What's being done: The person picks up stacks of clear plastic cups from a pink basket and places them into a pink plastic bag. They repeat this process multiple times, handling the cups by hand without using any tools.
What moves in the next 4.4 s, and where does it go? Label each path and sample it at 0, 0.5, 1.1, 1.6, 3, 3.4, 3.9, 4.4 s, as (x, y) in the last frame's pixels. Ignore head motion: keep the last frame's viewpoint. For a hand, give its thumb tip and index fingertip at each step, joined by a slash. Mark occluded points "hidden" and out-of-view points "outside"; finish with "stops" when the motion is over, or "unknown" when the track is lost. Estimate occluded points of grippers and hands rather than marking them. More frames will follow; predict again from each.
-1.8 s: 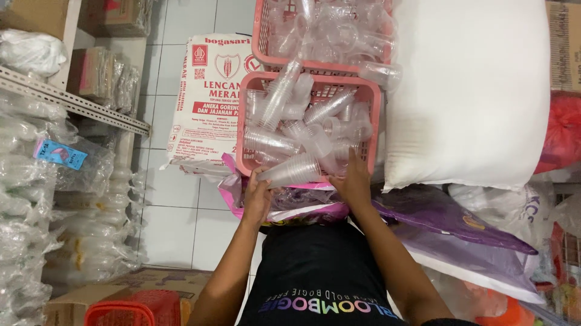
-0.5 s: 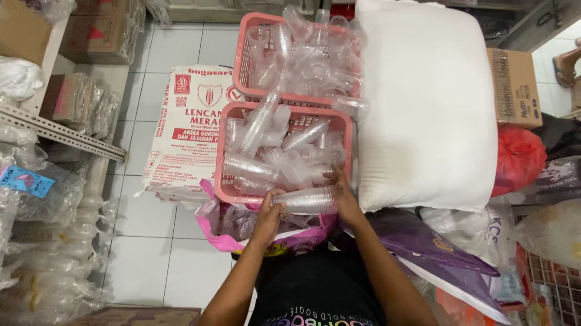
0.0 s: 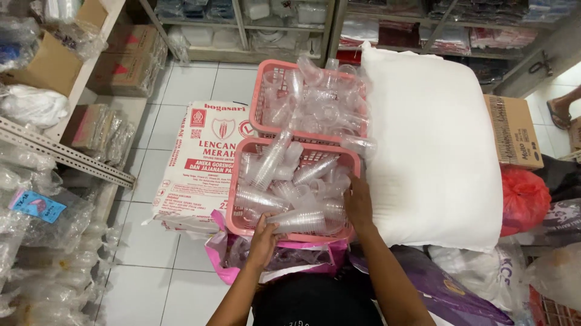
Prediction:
stack of clear plastic cups: (298, 220) (310, 217) (307, 225) (331, 248) (275, 213) (294, 216) (311, 226) (290, 219)
left hand: (277, 223)/(278, 215) (288, 214)/(290, 205) (284, 226)/(288, 216) (311, 244)/(312, 233) (268, 214)/(277, 205) (287, 214)/(296, 204) (302, 225)/(314, 218) (286, 220)/(291, 211)
right hand: (347, 190)/(349, 173) (346, 193)/(350, 177) (383, 203)/(388, 190) (357, 246)/(359, 235) (349, 195)/(353, 181) (384, 213)/(392, 196) (343, 241)/(349, 217) (351, 220)/(352, 202)

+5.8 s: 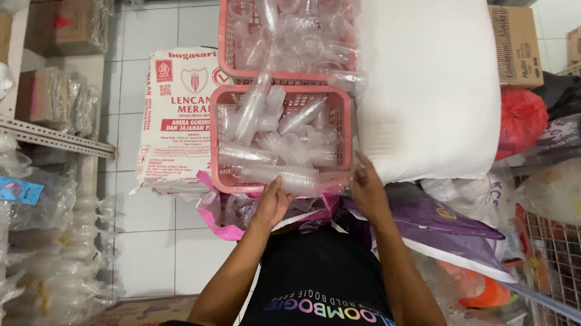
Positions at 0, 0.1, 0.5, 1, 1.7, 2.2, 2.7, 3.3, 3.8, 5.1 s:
stack of clear plastic cups: (283, 177) (295, 181) (291, 186) (239, 182) (256, 148) (240, 170) (254, 174) (255, 173) (253, 176) (246, 177)
left hand: (279, 176)/(289, 168) (287, 181)/(294, 170) (286, 187)/(289, 178) (229, 184)/(235, 174) (241, 149)/(252, 143) (230, 169)/(237, 163) (243, 168)/(255, 168) (238, 169)/(255, 168) (246, 176)/(249, 170) (238, 176)/(242, 174)
right hand: (351, 182)/(356, 154) (337, 187)/(339, 162) (330, 184)/(334, 153) (313, 142)/(326, 118) (313, 152)/(317, 119) (262, 162)/(274, 160) (275, 150)/(276, 154) (300, 156)/(273, 150) (282, 143)/(271, 151) (329, 154)/(327, 137)

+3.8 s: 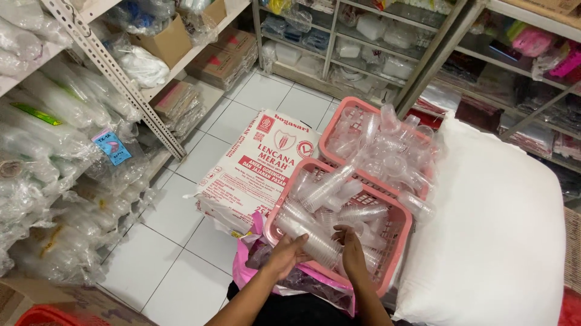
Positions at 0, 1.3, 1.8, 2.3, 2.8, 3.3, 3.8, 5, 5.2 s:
stack of clear plastic cups: (309, 241) (301, 238) (298, 234) (308, 236) (313, 233) (298, 237) (285, 265) (321, 288) (295, 284)
left hand: (305, 237)/(307, 233) (297, 234)/(298, 233) (287, 229)/(299, 225) (298, 232)/(304, 226) (301, 227)/(307, 222) (287, 235)/(296, 229) (271, 264)/(285, 254) (310, 282)/(317, 276) (283, 282)/(290, 275)
right hand: (351, 227)/(334, 229) (384, 262)/(387, 246) (369, 235)/(368, 221) (346, 244)/(343, 225) (357, 267)/(360, 251) (382, 287)/(376, 273) (376, 277)/(372, 264) (368, 286)/(371, 265) (372, 274)/(372, 264)

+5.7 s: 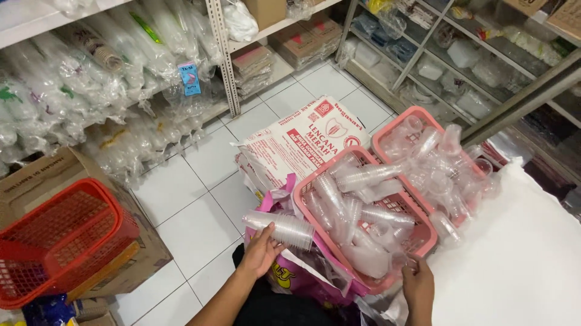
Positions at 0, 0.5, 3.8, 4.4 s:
stack of clear plastic cups: (281, 228) (340, 258) hidden (331, 237)
left hand: (271, 226)/(277, 221) (323, 249)/(330, 245) (316, 236)/(321, 230) (319, 209)/(327, 211)
right hand: (406, 266)/(410, 255) (379, 279)/(384, 266) (389, 262)/(396, 250) (391, 274)/(403, 266)

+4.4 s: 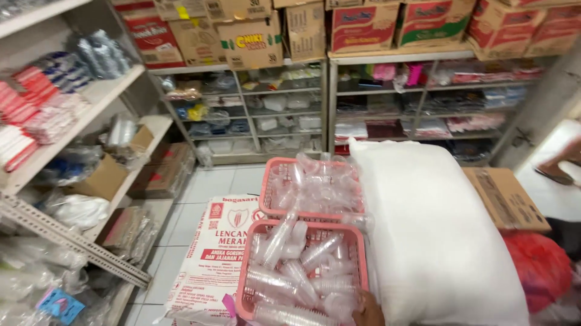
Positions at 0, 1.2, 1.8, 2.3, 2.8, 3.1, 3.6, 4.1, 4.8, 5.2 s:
stack of clear plastic cups: (290, 317) outside (276, 309) (267, 308) (283, 305) (281, 307) (264, 293) (266, 297) (274, 305) (283, 324)
clear plastic cup: hidden hidden (317, 317) (318, 319) outside hidden hidden hidden hidden hidden
left hand: (261, 305)/(271, 297) outside (262, 305)/(277, 302) (256, 305)/(271, 305) (270, 299)/(284, 302) (269, 304)/(283, 305) (252, 291)/(266, 290) (254, 293)/(269, 292) (265, 301)/(275, 302) (268, 315)/(284, 318)
right hand: (355, 294)/(356, 279) outside outside/(331, 310) outside/(342, 313) outside outside/(316, 319) (317, 315)/(325, 296) (326, 316)/(328, 302) outside/(335, 320) outside

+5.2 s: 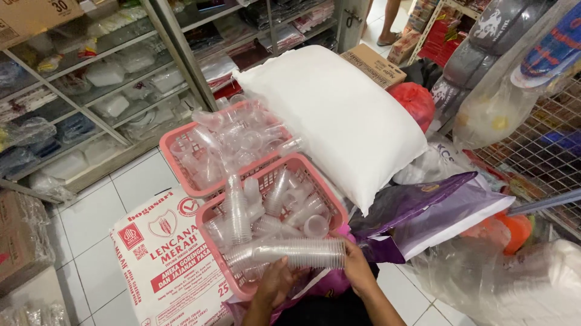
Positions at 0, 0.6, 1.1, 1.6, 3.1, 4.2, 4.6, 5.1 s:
stack of clear plastic cups: (299, 253) (269, 238) (268, 240) (274, 246) (258, 242) (251, 254) (247, 254) (253, 259)
left hand: (283, 256)/(294, 248) (250, 244)/(264, 231) (251, 248)/(263, 234) (266, 251)/(276, 241) (244, 248)/(253, 237) (231, 263)/(241, 247) (227, 264)/(240, 248) (233, 269)/(244, 251)
right hand: (331, 249)/(329, 231) (319, 230)/(315, 209) (321, 224)/(314, 213) (360, 228)/(353, 215) (315, 221)/(313, 212) (311, 228)/(310, 218) (314, 225)/(311, 212) (338, 216)/(333, 208)

